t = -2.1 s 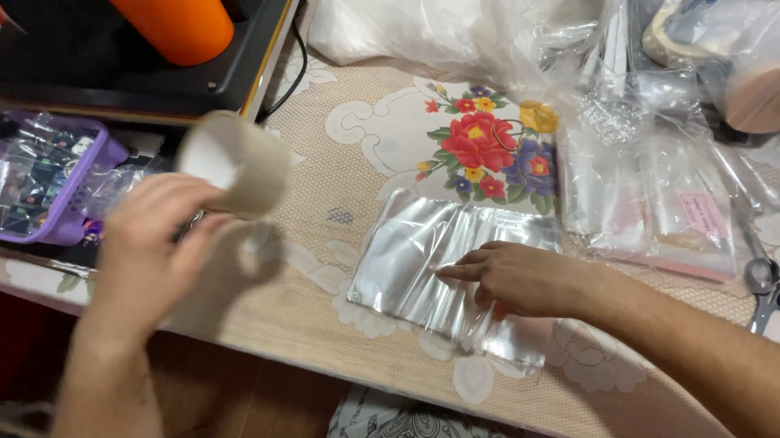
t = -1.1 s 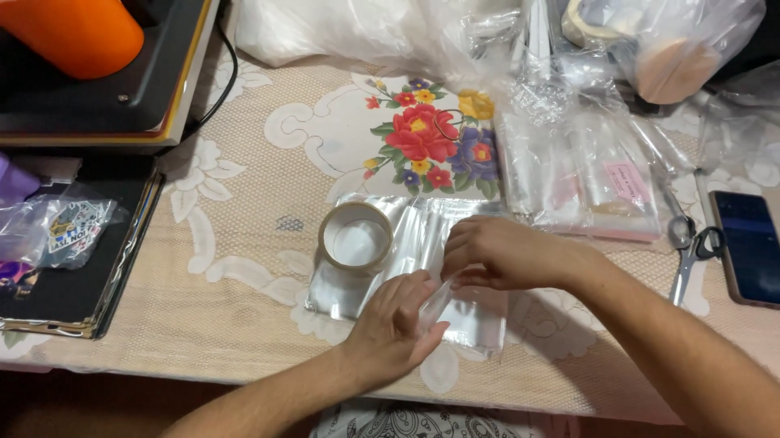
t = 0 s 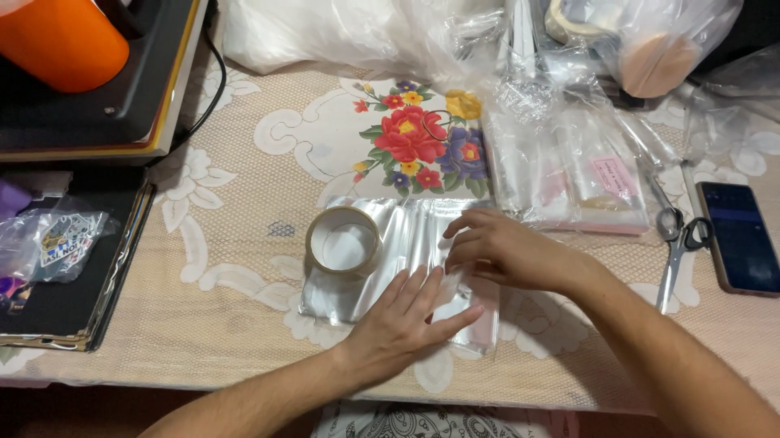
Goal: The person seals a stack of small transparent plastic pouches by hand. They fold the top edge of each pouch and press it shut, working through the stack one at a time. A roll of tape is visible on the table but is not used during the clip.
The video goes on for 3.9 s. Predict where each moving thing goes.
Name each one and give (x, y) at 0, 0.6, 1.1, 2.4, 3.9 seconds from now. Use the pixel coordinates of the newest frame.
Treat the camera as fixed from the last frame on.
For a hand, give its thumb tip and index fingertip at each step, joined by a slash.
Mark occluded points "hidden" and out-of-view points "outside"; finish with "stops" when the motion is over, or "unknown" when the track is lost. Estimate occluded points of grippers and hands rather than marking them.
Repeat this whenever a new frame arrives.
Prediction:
left hand: (435, 322)/(476, 310) (416, 312)/(443, 288) (417, 308)/(444, 279) (436, 305)/(434, 295) (428, 295)/(449, 259)
right hand: (464, 276)/(448, 274) (485, 286)/(476, 269) (482, 326)/(462, 305) (461, 265)/(448, 258) (482, 303)/(477, 281)

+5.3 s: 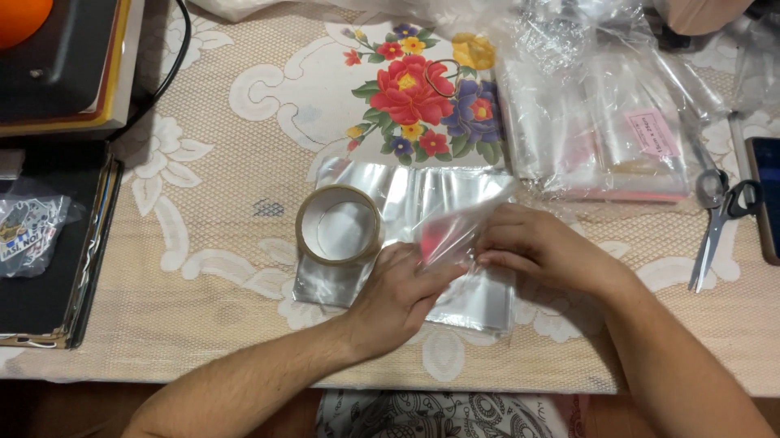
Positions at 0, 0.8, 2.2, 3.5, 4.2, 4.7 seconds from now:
stack of transparent plastic pouches: (408, 243) (409, 246) (396, 185) (401, 170) stops
left hand: (444, 291)/(471, 266) (443, 293)/(460, 267) (427, 236)/(449, 206) (444, 222)/(450, 201) (435, 188)/(438, 200) (433, 190)/(458, 172)
right hand: (474, 261)/(478, 261) (519, 253)/(538, 232) (487, 168)/(481, 171) (463, 184)/(459, 188) (461, 189)/(462, 171) (462, 203)/(466, 207)

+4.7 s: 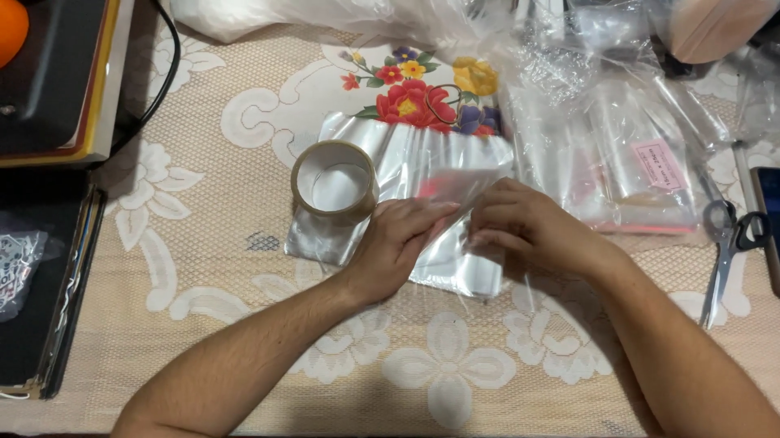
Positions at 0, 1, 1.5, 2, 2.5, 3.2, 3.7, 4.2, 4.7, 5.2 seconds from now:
left hand: (437, 227)/(462, 208) (444, 240)/(446, 233) (447, 241)/(447, 233) (453, 245)/(444, 237) (450, 238)/(446, 233) (436, 233)/(466, 214) (448, 247)/(458, 229) (446, 247)/(442, 240) (443, 236)/(463, 214) (440, 242)/(446, 232)
right hand: (467, 241)/(471, 243) (477, 266)/(478, 262) (468, 217)/(469, 221) (466, 203)/(476, 214) (459, 240)/(465, 224) (467, 208)/(471, 193) (471, 259)/(473, 258) (475, 252)/(478, 225) (464, 247)/(468, 244) (485, 261)/(489, 238)

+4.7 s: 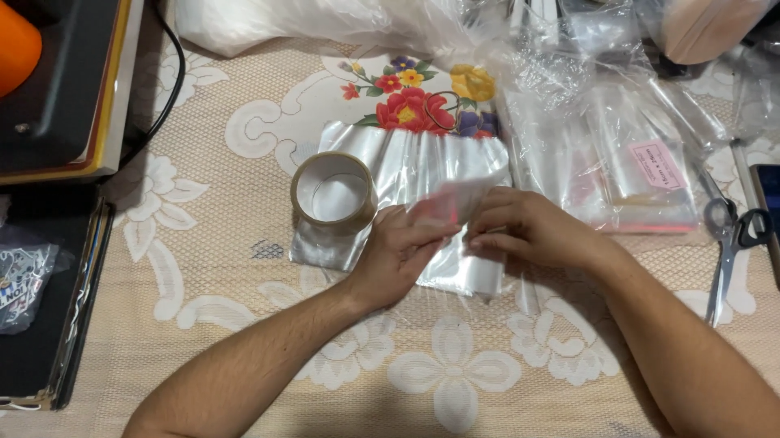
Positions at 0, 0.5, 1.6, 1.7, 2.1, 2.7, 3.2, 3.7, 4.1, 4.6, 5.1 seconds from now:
left hand: (443, 240)/(462, 218) (441, 245)/(447, 236) (446, 247)/(442, 241) (443, 241)/(443, 218) (451, 260)/(454, 242) (450, 249)/(438, 239) (445, 245)/(451, 198) (447, 255)/(444, 243) (447, 246)/(437, 243) (441, 243)/(460, 239) (452, 252)/(452, 246)
right hand: (465, 250)/(469, 247) (486, 263)/(489, 241) (484, 267)/(480, 244) (487, 278)/(475, 251) (470, 242)/(472, 237) (486, 278)/(473, 256) (469, 229)/(468, 227) (467, 220)/(466, 220) (496, 275)/(488, 251) (481, 277)/(466, 249) (474, 225)/(477, 223)

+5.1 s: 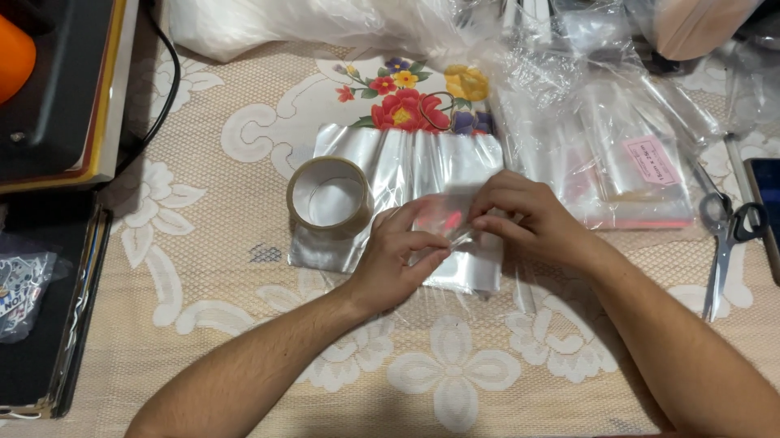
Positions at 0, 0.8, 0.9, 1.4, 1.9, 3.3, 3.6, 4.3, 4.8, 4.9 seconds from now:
left hand: (449, 252)/(448, 246) (439, 242)/(439, 202) (440, 240)/(452, 211) (444, 251)/(447, 244) (446, 250)/(437, 245) (437, 239)/(453, 219) (449, 259)/(446, 244) (440, 246)/(437, 233) (436, 248)/(459, 237) (441, 252)/(456, 239)
right hand: (469, 225)/(473, 223) (477, 278)/(462, 258) (470, 267)/(465, 258) (476, 242)/(478, 222) (480, 273)/(471, 257) (470, 249)/(471, 243) (466, 230)/(469, 227) (481, 275)/(465, 248) (477, 271)/(464, 250) (470, 262)/(461, 251)

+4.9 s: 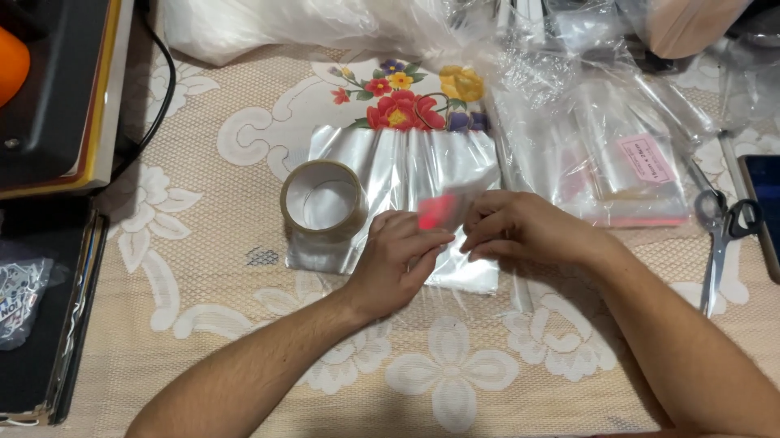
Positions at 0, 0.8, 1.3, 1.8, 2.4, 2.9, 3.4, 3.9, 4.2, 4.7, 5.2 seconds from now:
left hand: (439, 252)/(454, 239) (445, 255)/(442, 248) (434, 241)/(443, 196) (443, 253)/(457, 237) (443, 254)/(442, 250) (434, 244)/(457, 224) (444, 255)/(446, 249) (435, 239)/(453, 200) (455, 269)/(452, 239) (444, 253)/(439, 249) (440, 244)/(461, 233)
right hand: (468, 262)/(459, 251) (467, 243)/(472, 219) (479, 278)/(461, 255) (463, 242)/(461, 236) (488, 256)/(488, 237) (471, 250)/(466, 238) (474, 232)/(477, 222) (480, 266)/(472, 250) (470, 238)/(466, 235) (487, 269)/(477, 249) (473, 247)/(466, 243)

